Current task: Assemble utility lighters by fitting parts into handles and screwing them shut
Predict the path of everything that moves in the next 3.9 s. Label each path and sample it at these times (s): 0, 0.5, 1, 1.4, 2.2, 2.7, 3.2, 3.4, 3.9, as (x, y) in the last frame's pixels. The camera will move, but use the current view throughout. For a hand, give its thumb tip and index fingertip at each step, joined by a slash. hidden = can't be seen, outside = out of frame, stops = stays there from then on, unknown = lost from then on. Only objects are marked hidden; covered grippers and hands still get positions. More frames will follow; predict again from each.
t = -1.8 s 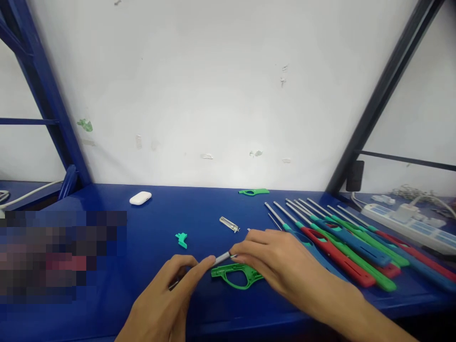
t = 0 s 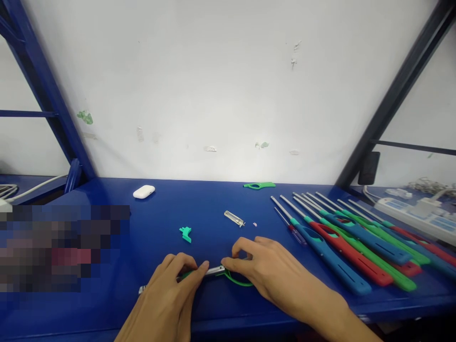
silver nozzle tube with teal collar: (184, 278) (183, 279) (187, 280) (189, 276) (187, 277) (187, 275) (191, 275) stops
green open handle shell: (247, 277) (243, 277) (253, 272) (255, 271) (259, 270) stops
left hand: (185, 280)/(212, 268) (193, 275)/(211, 269) (193, 275)/(208, 256) (199, 265)/(209, 262) (200, 275)/(207, 271) (202, 274)/(208, 265) (186, 234)/(187, 227) (187, 233)/(190, 228) (182, 229)/(194, 218)
right hand: (241, 265)/(222, 269) (233, 273)/(222, 270) (250, 285)/(240, 266) (250, 285)/(240, 269) (265, 270)/(260, 271) (264, 273)/(260, 271) stops

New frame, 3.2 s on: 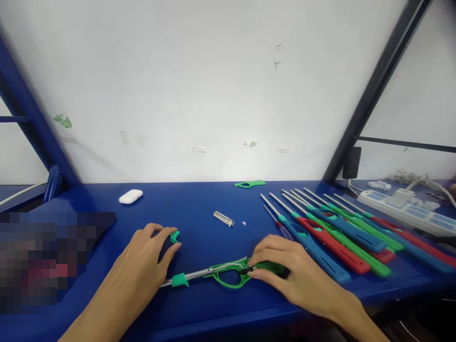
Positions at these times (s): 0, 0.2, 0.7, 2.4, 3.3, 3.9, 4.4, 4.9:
silver nozzle tube with teal collar: (178, 280) (178, 280) (178, 277) (167, 276) (166, 277) (168, 275) (172, 275) (178, 269)
teal plastic trigger: (175, 237) (177, 236) (178, 231) (226, 259) (227, 279) (231, 270) (240, 273) (240, 274)
left hand: (174, 238)/(176, 231) (176, 237)/(180, 231) (169, 233)/(183, 221) (230, 271)/(239, 262) (211, 275)/(232, 270) (204, 272)/(225, 275) (222, 267)/(231, 276) (208, 271)/(235, 268)

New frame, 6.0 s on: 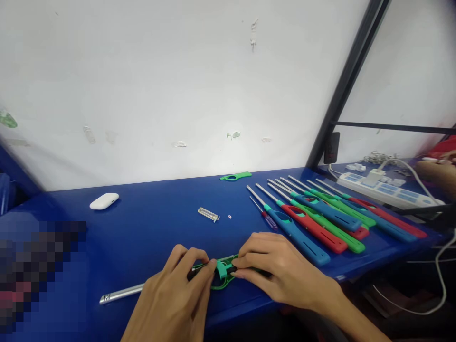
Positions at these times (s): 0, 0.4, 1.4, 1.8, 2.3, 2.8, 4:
silver nozzle tube with teal collar: (143, 288) (147, 286) (193, 274) (153, 282) (150, 285) (152, 284) (148, 286)
clear fuel tank: (208, 214) (208, 214) (208, 214) (208, 214) (208, 214) (208, 214) (188, 249)
left hand: (200, 272)/(216, 271) (210, 275)/(220, 278) (182, 266)/(195, 272) (186, 270)/(199, 275) (205, 271)/(222, 261) (204, 271)/(221, 254) (187, 263)/(194, 258)
right hand: (235, 274)/(232, 271) (237, 279)/(232, 276) (233, 296)/(222, 278) (234, 295)/(221, 277) (244, 236)/(232, 229) (223, 177)/(225, 179) (195, 213)/(209, 242)

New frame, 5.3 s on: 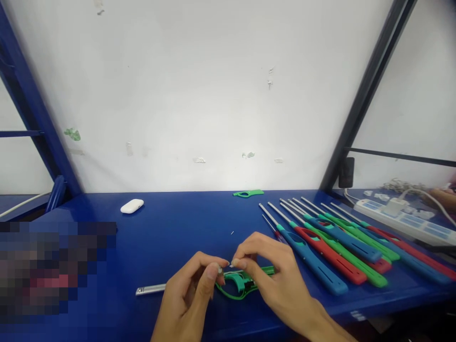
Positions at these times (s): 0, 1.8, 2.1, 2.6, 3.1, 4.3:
silver nozzle tube with teal collar: (165, 288) (165, 288) (165, 288) (165, 288) (165, 288) (182, 283)
green open handle shell: (248, 279) (248, 279) (248, 279) (248, 279) (248, 279) (261, 278)
clear fuel tank: (217, 272) (237, 298) (229, 286) (220, 285) (236, 279) (262, 271)
small white plastic lever: (232, 264) (238, 292) (230, 277) (220, 264) (231, 266) (258, 265)
left hand: (220, 262)/(227, 275) (235, 285)/(233, 310) (223, 268)/(229, 278) (227, 266)/(222, 265) (232, 271)/(231, 267) (242, 264)/(249, 277)
right hand: (234, 255)/(234, 268) (254, 282)/(238, 298) (250, 271)/(241, 273) (224, 299)/(225, 268) (236, 288)/(223, 265) (266, 258)/(275, 283)

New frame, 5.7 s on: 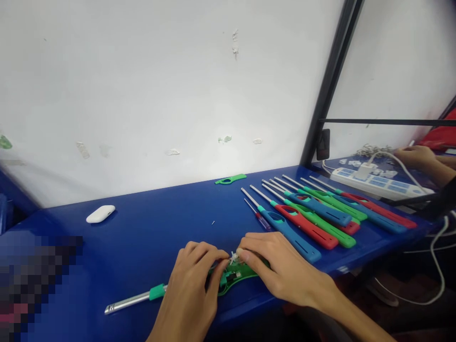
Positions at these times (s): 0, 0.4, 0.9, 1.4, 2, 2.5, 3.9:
green open handle shell: (239, 273) (239, 273) (239, 273) (233, 258) (235, 265) stops
teal plastic trigger: (224, 279) (224, 279) (224, 279) (221, 261) (221, 269) stops
left hand: (220, 258)/(229, 266) (218, 258)/(230, 266) (219, 258)/(231, 268) (208, 268)/(216, 250) (216, 276)/(217, 266) (217, 278)/(217, 266) (220, 279)/(215, 273)
right hand: (238, 250)/(248, 270) (239, 254)/(241, 268) (238, 255)/(240, 268) (238, 252)/(228, 252) (238, 250)/(233, 256) (239, 251)/(231, 257) (240, 255)/(229, 258)

